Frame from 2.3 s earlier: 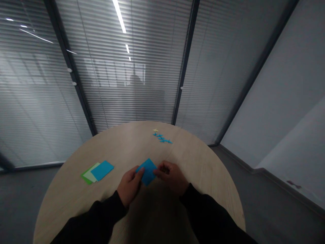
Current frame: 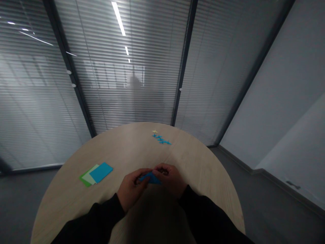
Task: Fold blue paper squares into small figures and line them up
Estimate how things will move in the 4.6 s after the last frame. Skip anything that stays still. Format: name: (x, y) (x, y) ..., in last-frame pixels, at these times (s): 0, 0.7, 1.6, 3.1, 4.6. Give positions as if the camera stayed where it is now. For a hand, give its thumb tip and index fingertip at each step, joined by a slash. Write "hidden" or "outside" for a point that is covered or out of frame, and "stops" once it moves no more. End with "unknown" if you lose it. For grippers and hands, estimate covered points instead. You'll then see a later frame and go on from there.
blue paper square: (150, 178) (147, 177) (146, 178) (144, 171) (150, 173)
left hand: (151, 178)/(153, 172) (145, 169)/(144, 164) (141, 166)/(142, 166) (143, 163)/(142, 172) (154, 177)/(152, 179)

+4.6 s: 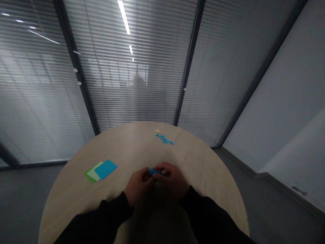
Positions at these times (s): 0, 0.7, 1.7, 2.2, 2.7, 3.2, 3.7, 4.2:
blue paper square: (153, 172) (155, 174) (154, 172) (154, 172) (154, 171) (154, 171) (151, 171) (145, 179)
left hand: (157, 176)/(155, 178) (153, 171)/(153, 168) (151, 169)/(150, 168) (151, 169)/(150, 169) (149, 168)/(149, 168) (150, 168)/(149, 168) (154, 169)/(153, 165) (142, 156)/(143, 159)
right hand: (154, 174)/(154, 170) (157, 168)/(158, 173) (160, 163)/(156, 169) (156, 166)/(156, 173) (160, 161)/(157, 168) (154, 169)/(153, 177) (151, 174)/(153, 185) (149, 179)/(153, 188)

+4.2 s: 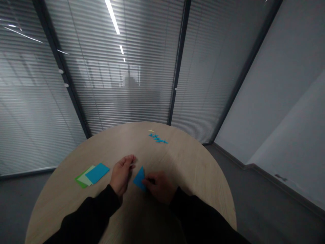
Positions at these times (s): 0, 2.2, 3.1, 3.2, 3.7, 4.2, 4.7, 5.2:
blue paper square: (140, 179) (144, 168) (148, 168) (148, 171) (149, 168) (148, 167) (148, 170) (147, 175)
left hand: (135, 156)/(137, 159) (142, 164)/(148, 166) (148, 170)/(148, 169) (148, 171)/(149, 171) (142, 166)/(144, 161) (146, 176)/(145, 173) (148, 173)/(146, 165) (148, 177)/(150, 170)
right hand: (144, 179)/(148, 188) (149, 172)/(149, 173) (151, 169)/(152, 171) (152, 168)/(154, 166) (159, 172)/(150, 166) (153, 173)/(153, 169) (151, 173)/(153, 164) (150, 172)/(151, 171)

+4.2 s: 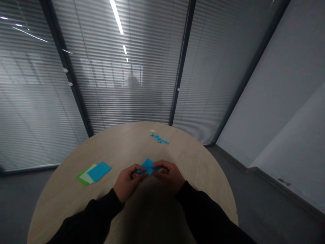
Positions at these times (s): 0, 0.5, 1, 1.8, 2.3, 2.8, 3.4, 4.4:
blue paper square: (148, 167) (149, 170) (148, 175) (150, 176) (148, 175) (146, 174) (145, 170) (145, 167)
left hand: (147, 176)/(145, 173) (148, 173)/(147, 165) (149, 177)/(151, 170) (149, 175)/(150, 171) (143, 167)/(143, 165) (137, 161)/(138, 160) (139, 161)/(143, 167) (142, 159)/(144, 166)

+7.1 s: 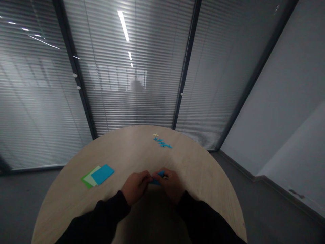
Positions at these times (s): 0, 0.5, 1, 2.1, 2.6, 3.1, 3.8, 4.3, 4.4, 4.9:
blue paper square: (157, 178) (155, 172) (155, 171) (153, 171) (152, 172) (150, 172) (150, 173) (150, 174) (152, 169) (152, 172)
left hand: (151, 177)/(150, 185) (150, 173)/(148, 181) (152, 178)/(151, 167) (149, 171)/(153, 183) (149, 169)/(149, 177) (145, 167)/(145, 160) (153, 181)/(154, 169) (153, 176)/(153, 177) (150, 173)/(149, 174) (149, 170)/(148, 171)
right hand: (154, 173)/(155, 178) (156, 170)/(157, 176) (157, 169)/(158, 176) (154, 174)/(156, 175) (155, 174)/(158, 168) (157, 172)/(157, 168) (159, 180)/(151, 171) (155, 174)/(156, 172) (156, 171)/(156, 172) (152, 176)/(153, 177)

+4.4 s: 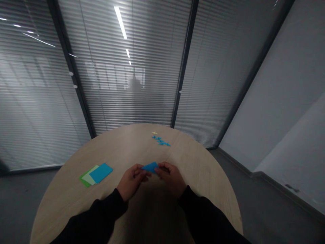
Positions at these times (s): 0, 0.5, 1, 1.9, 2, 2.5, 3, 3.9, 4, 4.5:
blue paper square: (150, 167) (151, 169) (151, 171) (153, 173) (154, 174) (152, 170) (151, 170) (152, 173) stops
right hand: (154, 169)/(155, 169) (151, 174)/(152, 175) (153, 174)/(153, 173) (153, 177)/(153, 177) (153, 177)/(153, 178) (152, 176)/(152, 171) (152, 174)/(152, 171) (151, 177)/(153, 178) (151, 176)/(152, 173) (154, 174)/(153, 173)

